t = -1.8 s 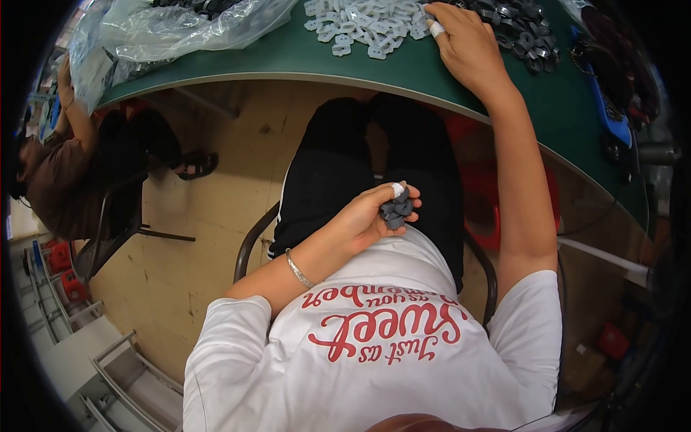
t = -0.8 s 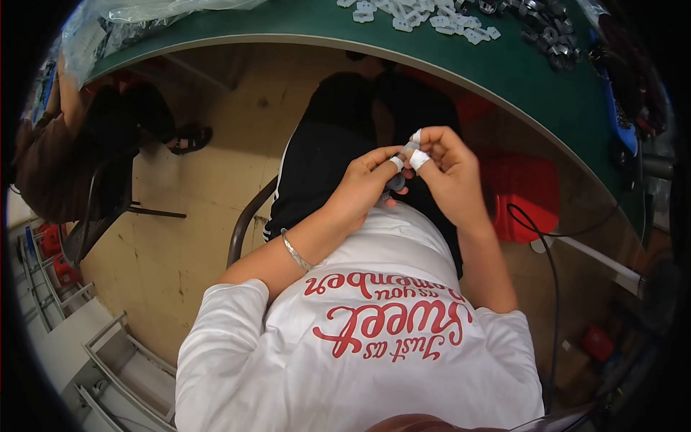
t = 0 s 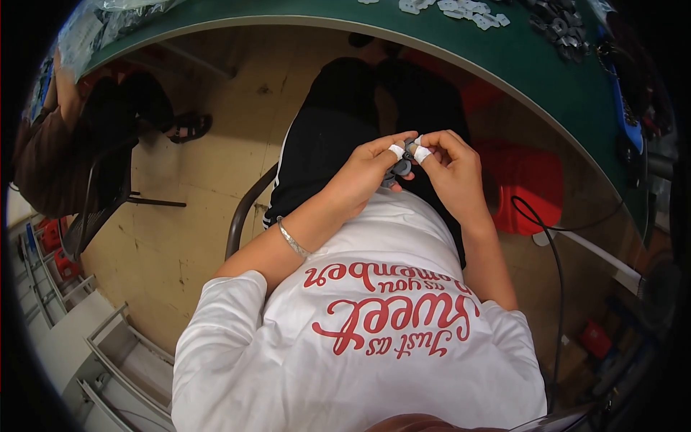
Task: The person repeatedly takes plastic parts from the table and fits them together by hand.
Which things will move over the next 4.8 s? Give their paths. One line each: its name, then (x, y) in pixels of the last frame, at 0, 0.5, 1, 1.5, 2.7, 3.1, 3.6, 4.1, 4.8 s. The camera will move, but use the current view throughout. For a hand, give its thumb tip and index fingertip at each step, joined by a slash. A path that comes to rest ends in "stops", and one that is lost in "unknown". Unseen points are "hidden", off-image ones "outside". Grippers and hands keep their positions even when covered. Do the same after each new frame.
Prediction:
handful of dark gray plastic parts: (399, 167) (393, 175) (389, 166) (390, 176) (407, 158) (397, 139) (381, 108) (383, 149) (384, 173)
translucent white plastic insert: (412, 146) (408, 156) (404, 157) hidden hidden hidden hidden hidden hidden
translucent white plastic insert: hidden hidden hidden hidden hidden hidden (526, 24) (419, 147) (401, 159)
left hand: (403, 148)/(414, 139) (398, 156)/(411, 150) (399, 157)/(404, 154) (399, 161)/(404, 163) (405, 168)/(413, 146) (344, 5)/outside (377, 83)/(397, 76) (398, 151)/(401, 131) (388, 147)/(395, 147)
right hand: (422, 152)/(422, 148) (415, 158)/(416, 141) (414, 157)/(411, 145) (408, 169)/(409, 157) (423, 154)/(420, 138) (480, 91)/(487, 72) (526, 33)/(526, 26) (426, 148)/(417, 132) (408, 163)/(407, 151)

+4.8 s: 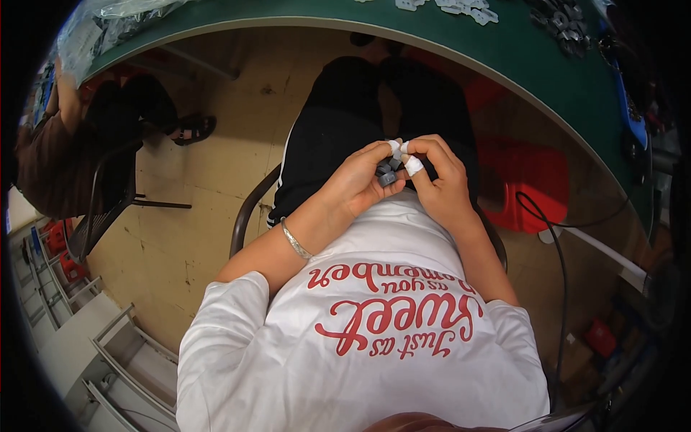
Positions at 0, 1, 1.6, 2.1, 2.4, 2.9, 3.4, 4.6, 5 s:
handful of dark gray plastic parts: (388, 172) (390, 169) (386, 173) (384, 175) (385, 178) (395, 159) (407, 149) (391, 162) (389, 165)
left hand: (391, 145)/(398, 146) (396, 145)/(404, 147) (397, 148)/(399, 153) (397, 148)/(395, 154) (401, 151)/(401, 160) (409, 170)/(409, 145) (409, 157)/(410, 132) (393, 142)/(404, 142) (395, 144)/(405, 140)
right hand: (411, 161)/(410, 149) (420, 161)/(419, 146) (409, 164)/(407, 163) (408, 168)/(408, 164) (413, 161)/(414, 156) (424, 153)/(421, 141) (429, 147)/(429, 125) (426, 158)/(419, 145) (424, 155)/(421, 141)

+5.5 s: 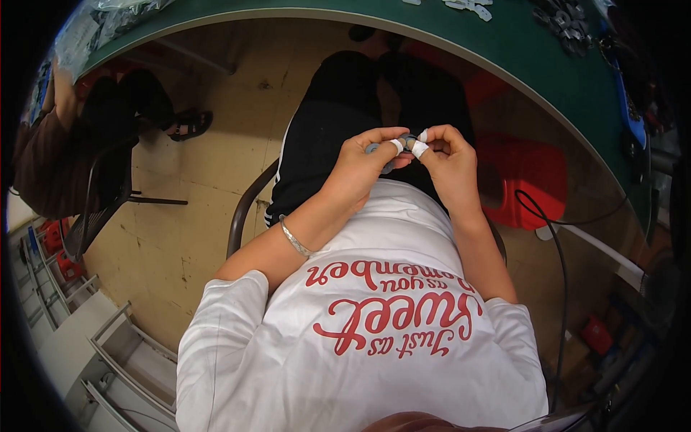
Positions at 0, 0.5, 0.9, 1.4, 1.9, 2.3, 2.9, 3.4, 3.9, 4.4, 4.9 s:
handful of dark gray plastic parts: (385, 158) (384, 158) (385, 162) (385, 175) (405, 154) (416, 132) (386, 102) (401, 149) (393, 149) (392, 156) (391, 166)
translucent white plastic insert: hidden hidden hidden hidden hidden hidden outside (494, 58) (422, 141) (417, 140) (414, 140)
left hand: (400, 142)/(407, 133) (402, 148)/(409, 140) (402, 145)/(410, 141) (405, 150)/(408, 160) (418, 165)/(420, 141) (421, 148)/(426, 120) (400, 62)/(417, 63) (412, 139)/(418, 122) (406, 143)/(408, 129) (395, 133)/(406, 133) (400, 137)/(409, 136)
right hand: (419, 144)/(422, 135) (414, 149)/(410, 144) (409, 153)/(407, 152) (417, 161)/(416, 149) (434, 145)/(429, 133) (440, 138)/(438, 106) (500, 5)/outside (508, 70)/(508, 52) (433, 146)/(431, 133) (426, 149)/(426, 137) (424, 142)/(425, 133)

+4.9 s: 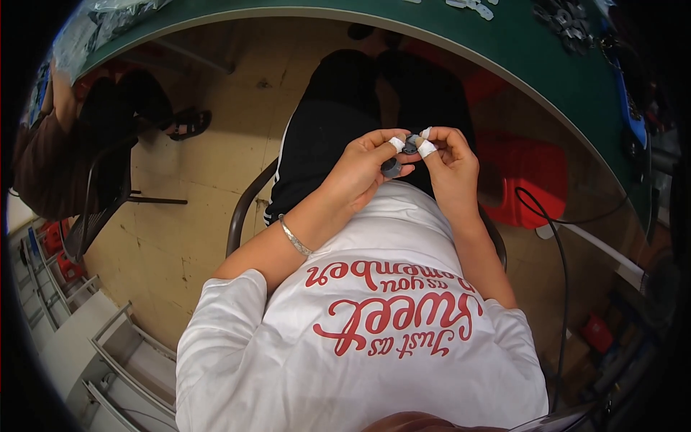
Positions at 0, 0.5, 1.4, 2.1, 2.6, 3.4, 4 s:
handful of dark gray plastic parts: (392, 166) (389, 166) (393, 166) (385, 173) (404, 158) outside (394, 152)
translucent white plastic insert: (415, 140) (411, 140) (406, 159) hidden hidden hidden hidden
translucent white plastic insert: hidden hidden hidden hidden hidden outside (415, 136)
left hand: (401, 138)/(410, 136) (398, 138)/(406, 134) (398, 153)/(405, 149) (406, 150)/(410, 154) (411, 170)/(417, 146) outside (394, 131)/(411, 134)
right hand: (425, 143)/(426, 134) (420, 144)/(421, 140) (413, 162)/(409, 157) (417, 160)/(417, 148) (426, 151)/(422, 135) (497, 0)/outside (423, 143)/(423, 135)

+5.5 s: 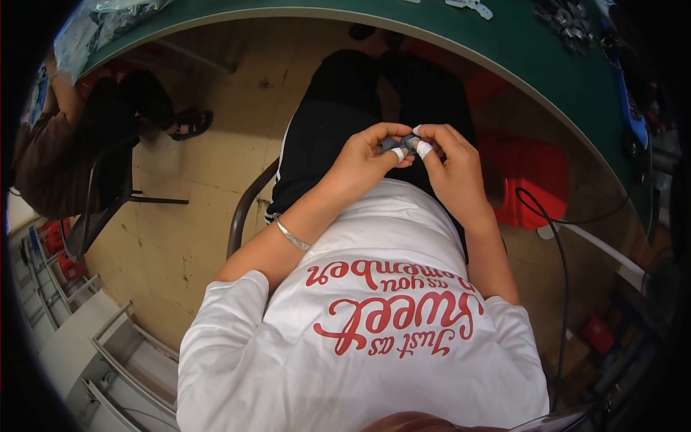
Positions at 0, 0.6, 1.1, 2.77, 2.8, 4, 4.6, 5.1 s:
handful of dark gray plastic parts: (397, 145) (395, 154) (394, 164) hidden hidden (403, 138) (403, 146) (406, 145)
translucent white plastic insert: hidden hidden hidden (498, 14) (506, 14) (409, 138) hidden hidden
left hand: (404, 154)/(411, 131) (396, 160)/(406, 139) (400, 168)/(406, 150) outside (404, 15)/outside (403, 150)/(408, 129) (402, 155)/(405, 135) (403, 150)/(406, 136)
right hand: (428, 146)/(422, 135) (414, 151)/(410, 147) (419, 171)/(414, 162) (499, 20)/(503, 11) (502, 22)/(506, 14) (414, 136)/(418, 126) (410, 143)/(403, 139) (408, 151)/(406, 144)

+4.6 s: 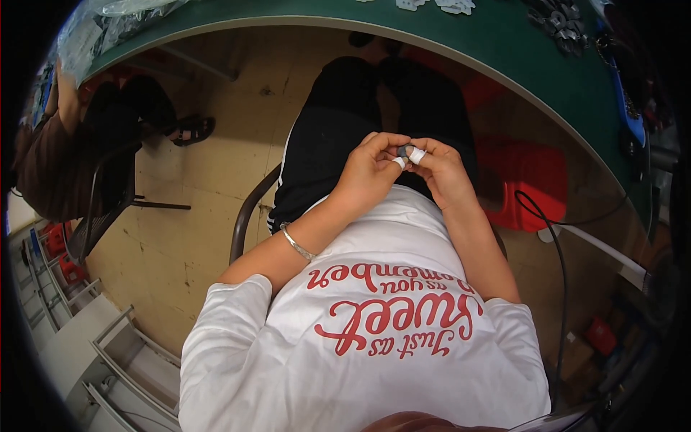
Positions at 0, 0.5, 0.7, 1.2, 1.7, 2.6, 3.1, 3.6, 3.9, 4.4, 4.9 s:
right hand: (411, 149)/(403, 144) (409, 156)/(407, 149) (420, 156)/(414, 150) (427, 143)/(422, 131) (415, 152)/(415, 132) (524, 74)/(527, 61) (539, 42)/(542, 32) (541, 52)/(540, 38) (540, 53)/(539, 40) (531, 47)/(530, 36) (539, 2)/outside

